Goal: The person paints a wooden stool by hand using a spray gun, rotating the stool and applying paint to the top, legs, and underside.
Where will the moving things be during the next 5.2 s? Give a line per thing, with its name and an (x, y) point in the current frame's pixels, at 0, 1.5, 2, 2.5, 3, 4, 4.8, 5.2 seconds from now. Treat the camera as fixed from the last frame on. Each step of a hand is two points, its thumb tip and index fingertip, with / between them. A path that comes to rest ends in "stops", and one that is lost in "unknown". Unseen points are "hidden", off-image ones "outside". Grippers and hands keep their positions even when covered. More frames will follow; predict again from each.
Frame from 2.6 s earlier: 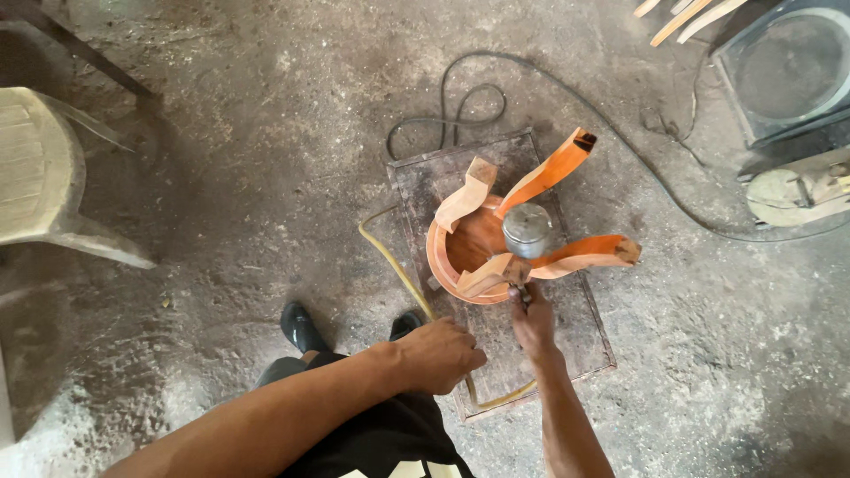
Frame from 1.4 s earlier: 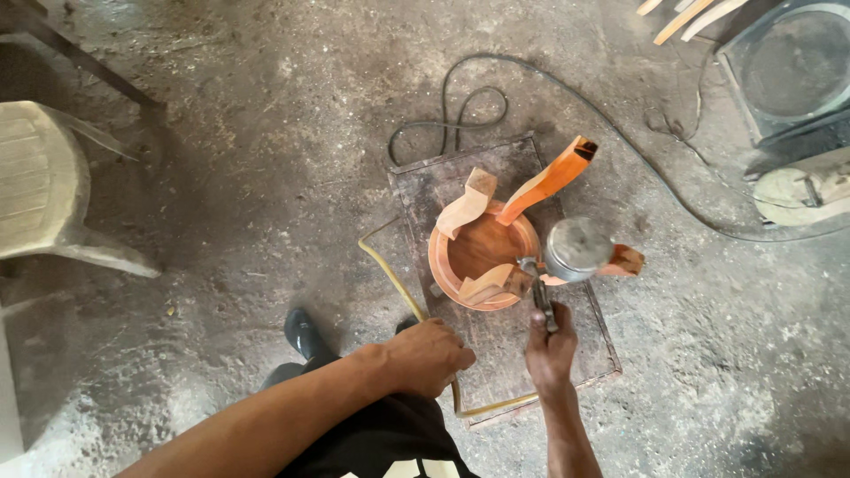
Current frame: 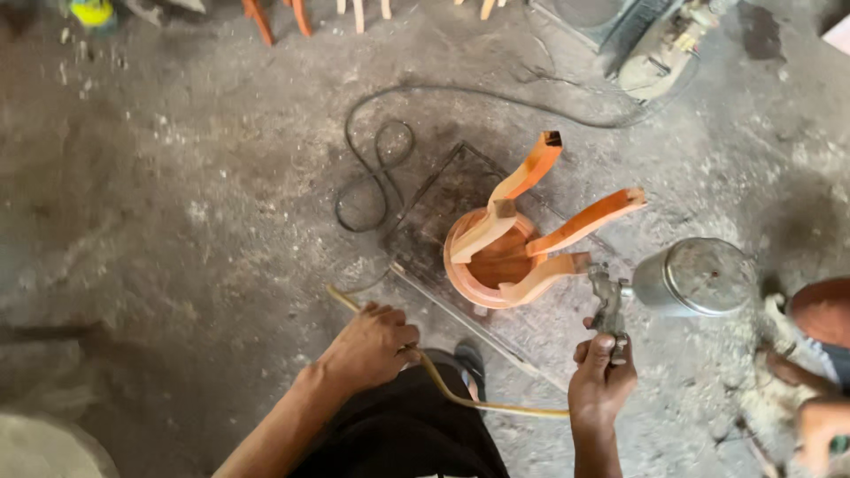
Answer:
metal spray gun with paint cup: (651, 289) (507, 227) (463, 144) (506, 122) (552, 132) (548, 153) (526, 209) (540, 177)
yellow air hose: (428, 364) (339, 83) (382, 4) outside outside (558, 29) (562, 68) (576, 56)
left hand: (417, 356)/(408, 348) (338, 78)/(340, 71) (385, 1)/outside outside outside (560, 27)/(562, 34) (531, 50)/(528, 57) (539, 30)/(543, 37)
right hand: (607, 333)/(591, 323) (453, 204)/(460, 212) (428, 121)/(429, 131) (486, 91)/(481, 114) (537, 101)/(523, 126) (539, 121)/(525, 136) (513, 177)/(500, 186) (528, 142)/(514, 155)

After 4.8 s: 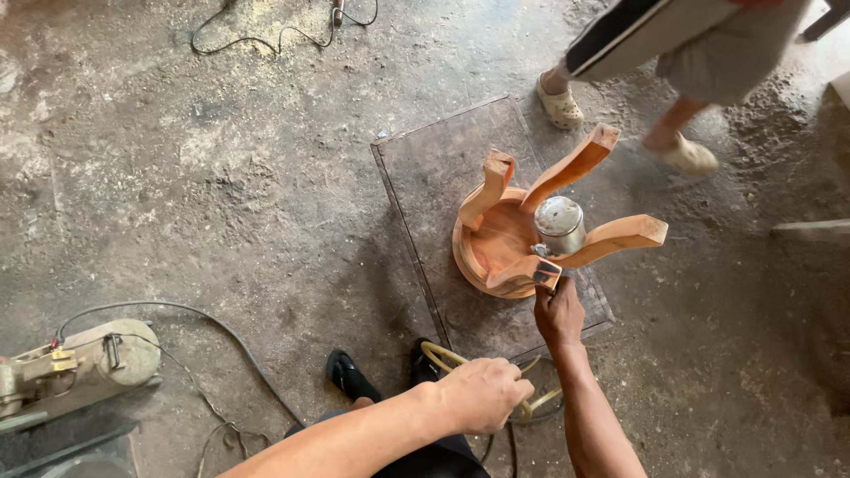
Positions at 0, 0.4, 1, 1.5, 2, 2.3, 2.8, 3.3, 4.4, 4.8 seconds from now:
metal spray gun with paint cup: (555, 239) (585, 243) (633, 240) (577, 237) (563, 240) (583, 244) (674, 259) (600, 231) (576, 257) (559, 227)
yellow air hose: (458, 361) (459, 358) (458, 355) (462, 358) (517, 383) (519, 363) (519, 350) (516, 356) (490, 385) (501, 385)
left hand: (508, 405)/(515, 398) (518, 418)/(513, 406) (519, 410)/(512, 402) (514, 405)/(516, 398) (512, 377)/(515, 369) (512, 354)/(513, 350) (509, 338)/(508, 329) (508, 347)/(504, 340) (484, 384)/(478, 371) (488, 386)/(484, 370)
right hand: (541, 281)/(556, 282) (562, 291)/(577, 289) (592, 294)/(607, 290) (553, 281)/(569, 284) (544, 282)/(562, 283) (556, 289)/(571, 291) (610, 309)/(621, 303) (566, 280)/(583, 281) (560, 300)/(569, 293) (556, 273)/(562, 265)

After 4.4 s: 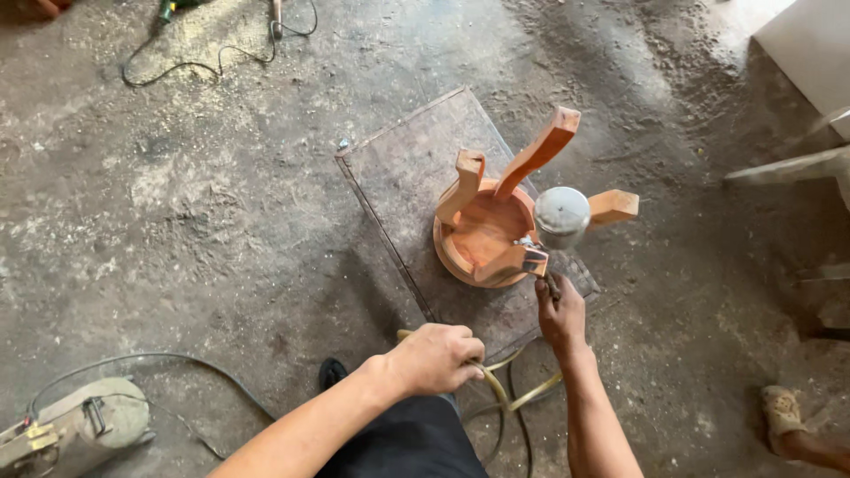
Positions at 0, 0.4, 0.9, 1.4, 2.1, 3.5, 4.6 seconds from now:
metal spray gun with paint cup: (551, 232) (530, 204) (530, 239) (551, 287) (566, 286) (476, 215) (469, 223)
yellow air hose: (487, 376) (498, 373) (492, 382) (487, 397) (443, 386) (297, 170) (290, 134)
left hand: (481, 375)/(473, 363) (486, 376)/(479, 362) (486, 385)/(477, 369) (481, 396)/(480, 379) (435, 383)/(432, 367) (296, 153)/(296, 148) (291, 130)/(299, 124)
right hand: (541, 277)/(549, 269) (534, 250)/(538, 241) (526, 288)/(530, 290) (534, 328)/(541, 333) (534, 319)/(542, 327) (399, 199)/(416, 216) (420, 214)/(432, 233)

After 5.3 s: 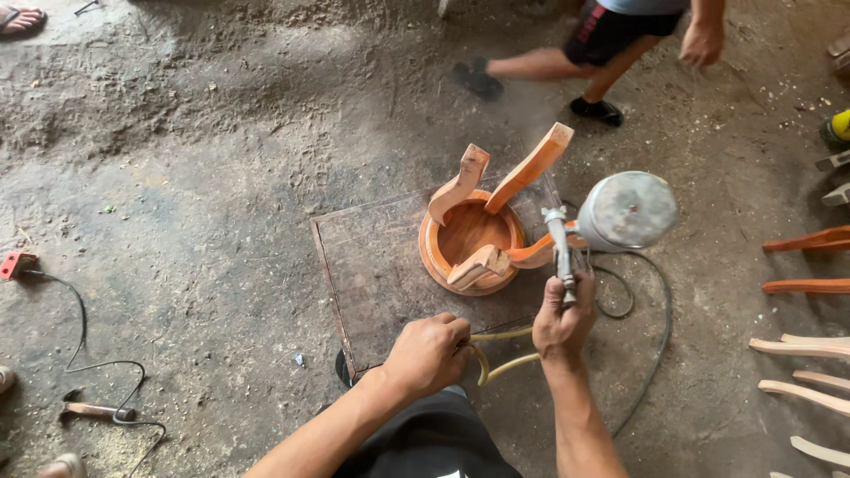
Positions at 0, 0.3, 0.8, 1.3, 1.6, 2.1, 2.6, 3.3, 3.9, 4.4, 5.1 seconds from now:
metal spray gun with paint cup: (595, 227) (587, 222) (540, 222) (528, 233) (580, 238) (528, 223) (564, 295) (538, 299) (547, 300) (536, 306) (526, 308)
yellow air hose: (481, 358) (480, 360) (481, 360) (478, 362) (483, 363) (478, 364) (480, 377) (468, 453) outside outside (453, 474)
left hand: (468, 351)/(460, 345) (471, 356)/(461, 347) (473, 353)/(464, 348) (469, 356)/(464, 350) (473, 357)/(466, 350) (469, 362)/(463, 355) (467, 368)/(463, 361) (455, 447)/(448, 433) outside outside/(423, 477) (441, 475)/(432, 466)
right hand: (556, 279)/(560, 277) (548, 270)/(557, 269) (516, 261)/(528, 261) (505, 277)/(522, 274) (547, 288)/(549, 285) (510, 265)/(519, 268) (545, 343)/(550, 334) (522, 344)/(529, 348) (527, 338)/(528, 343) (516, 343)/(518, 348) (511, 348)/(518, 352)

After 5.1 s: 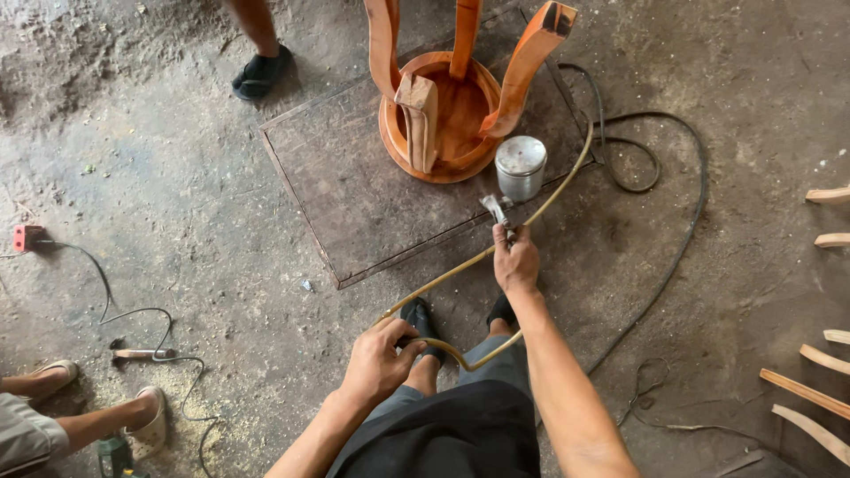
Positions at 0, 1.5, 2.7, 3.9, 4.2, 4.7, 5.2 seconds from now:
metal spray gun with paint cup: (513, 182) (561, 85) outside (522, 37) outside outside outside
yellow air hose: (436, 344) (620, 201) (655, 147) (675, 56) (682, 45) (676, 51) (671, 59)
left hand: (423, 345)/(414, 338) (612, 206)/(600, 208) (652, 158)/(642, 165) (676, 59)/(668, 73) (680, 54)/(672, 68) (675, 57)/(667, 68) (677, 64)/(670, 72)
right hand: (498, 226)/(508, 231) (585, 116)/(582, 117) (654, 18)/(638, 24) (561, 39)/(551, 43) outside (611, 4)/(590, 17) (548, 19)/(537, 28)

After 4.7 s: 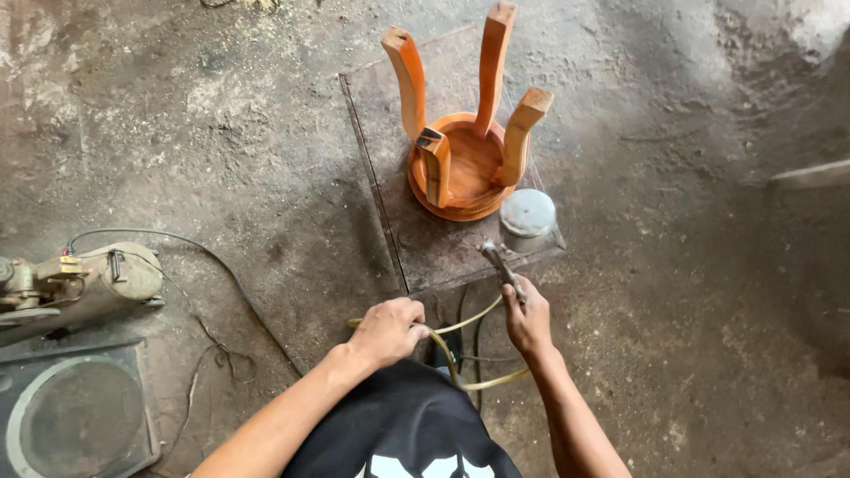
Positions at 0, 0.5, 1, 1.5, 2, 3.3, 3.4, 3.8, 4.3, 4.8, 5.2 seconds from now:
metal spray gun with paint cup: (519, 235) (558, 222) (534, 223) (504, 234) (565, 186) (581, 182) (570, 188) (593, 156) (642, 89) (539, 168) (549, 136)
yellow air hose: (437, 337) (436, 341) (439, 345) (441, 362) (492, 359) (640, 269) (639, 269) (648, 273) (672, 264) (669, 232) (674, 220)
left hand: (427, 331)/(420, 324) (427, 344)/(421, 337) (432, 348)/(424, 341) (433, 364)/(424, 359) (483, 368)/(477, 362) (638, 276)/(634, 278) (639, 278)/(636, 280) (648, 280)/(642, 282) (674, 275)/(668, 279) (665, 241)/(664, 243) (670, 233)/(670, 236)
right hand: (508, 283)/(512, 280) (531, 259)/(536, 265) (518, 262)/(525, 268) (506, 271)/(512, 279) (557, 226)/(563, 236) (614, 206)/(605, 189) (608, 209)/(598, 193) (629, 184)/(618, 171) (687, 143)/(652, 125) (584, 186)/(575, 177) (598, 156)/(584, 157)

